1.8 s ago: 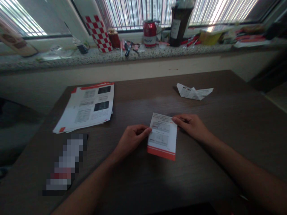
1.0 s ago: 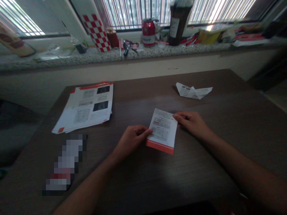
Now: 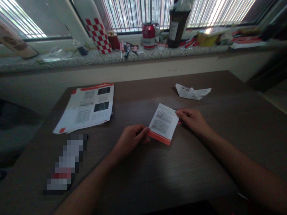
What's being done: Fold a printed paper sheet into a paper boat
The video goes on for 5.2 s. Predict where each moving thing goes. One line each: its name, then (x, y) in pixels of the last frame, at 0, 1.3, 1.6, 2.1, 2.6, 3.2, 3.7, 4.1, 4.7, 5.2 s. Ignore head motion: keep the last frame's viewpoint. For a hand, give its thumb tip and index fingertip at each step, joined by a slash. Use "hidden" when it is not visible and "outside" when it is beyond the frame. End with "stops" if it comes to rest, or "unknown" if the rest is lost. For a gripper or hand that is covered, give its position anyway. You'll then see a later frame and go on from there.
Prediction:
folded printed paper sheet: (164, 124) (158, 128) (157, 129) (157, 129) (158, 129) (158, 128) (157, 128) (157, 128) (152, 127) (152, 127)
left hand: (150, 129)/(150, 136) (155, 137)/(156, 128) (158, 136)/(157, 122) (158, 136)/(157, 120) (158, 137)/(158, 120) (158, 136)/(158, 120) (157, 136)/(158, 120) (158, 137)/(159, 121) (156, 140)/(153, 124) (153, 137)/(153, 123)
right hand: (175, 112)/(172, 117) (163, 129)/(157, 116) (161, 129)/(155, 117) (160, 128)/(155, 116) (159, 129)/(156, 114) (159, 129)/(157, 114) (163, 125)/(159, 112) (162, 126)/(159, 112) (166, 127)/(160, 115) (166, 139)/(159, 123)

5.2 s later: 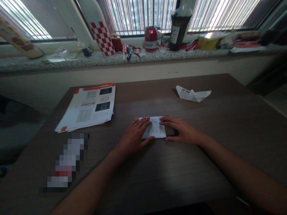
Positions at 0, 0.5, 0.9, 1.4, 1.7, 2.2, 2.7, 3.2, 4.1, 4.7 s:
folded printed paper sheet: (152, 127) (152, 128) (153, 124) (159, 117) (159, 120) (158, 122) (153, 122) (150, 118) (155, 121) (156, 122)
left hand: (153, 138)/(153, 124) (152, 133)/(152, 122) (147, 131)/(140, 114) (143, 128)/(137, 119) (142, 129)/(142, 124) (141, 130)/(148, 127) (146, 132)/(145, 126) (151, 137)/(156, 128) (155, 144)/(161, 134) (157, 145)/(163, 135)
right hand: (166, 140)/(159, 124) (166, 134)/(162, 131) (169, 125)/(166, 124) (177, 113)/(179, 115) (179, 112)/(180, 113) (177, 116)/(173, 114) (175, 121)/(170, 118) (170, 126)/(169, 126) (171, 125)/(167, 120) (165, 122)/(163, 121)

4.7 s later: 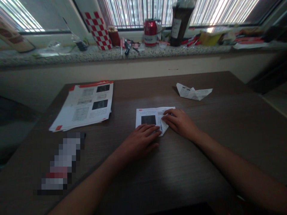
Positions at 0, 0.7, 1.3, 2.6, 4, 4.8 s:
right hand: (165, 121)/(162, 120) (165, 127)/(159, 119) (164, 126)/(159, 118) (165, 131)/(158, 123) (165, 131)/(159, 126) (165, 130)/(160, 126)

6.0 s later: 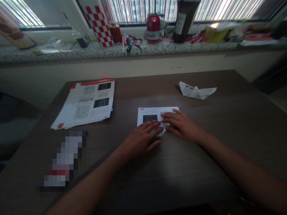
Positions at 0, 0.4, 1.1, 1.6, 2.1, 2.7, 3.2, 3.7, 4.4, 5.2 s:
left hand: (160, 142)/(165, 129) (162, 144)/(165, 130) (162, 143)/(164, 131) (161, 143)/(164, 130) (161, 143)/(163, 129) (159, 146)/(164, 135) (159, 148)/(164, 136) (160, 149)/(164, 136) (159, 149)/(164, 136) (160, 149)/(164, 138)
right hand: (167, 128)/(161, 123) (167, 129)/(160, 124) (167, 129)/(160, 124) (167, 131)/(159, 122) (170, 140)/(161, 127) (171, 143)/(162, 127) (171, 143)/(162, 128) (171, 143)/(162, 129) (172, 146)/(162, 132) (172, 130)/(165, 116)

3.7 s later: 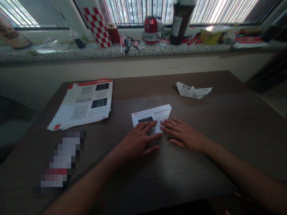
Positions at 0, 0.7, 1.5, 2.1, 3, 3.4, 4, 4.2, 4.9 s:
right hand: (169, 142)/(160, 128) (170, 144)/(160, 131) (170, 129)/(163, 115) (173, 124)/(170, 118) (165, 130)/(166, 131) (164, 120)/(166, 120) (165, 106)/(167, 107) (164, 114)/(166, 114) (162, 137)/(163, 137)

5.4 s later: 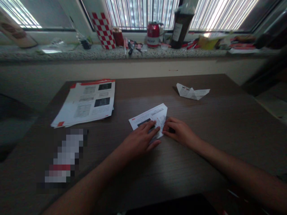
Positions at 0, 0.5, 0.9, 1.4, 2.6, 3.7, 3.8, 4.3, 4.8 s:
left hand: (160, 142)/(160, 128) (159, 142)/(160, 129) (159, 141)/(160, 130) (159, 146)/(164, 134) (159, 146)/(164, 135) (159, 146)/(162, 137) (159, 145)/(161, 138) (157, 145)/(162, 138) (153, 143)/(159, 136)
right hand: (164, 132)/(165, 133) (164, 135)/(165, 135) (164, 132)/(166, 133) (165, 131)/(166, 132) (167, 104)/(168, 105) (166, 118)/(162, 112) (166, 126)/(160, 118) (167, 137)/(158, 131) (168, 136)/(162, 129)

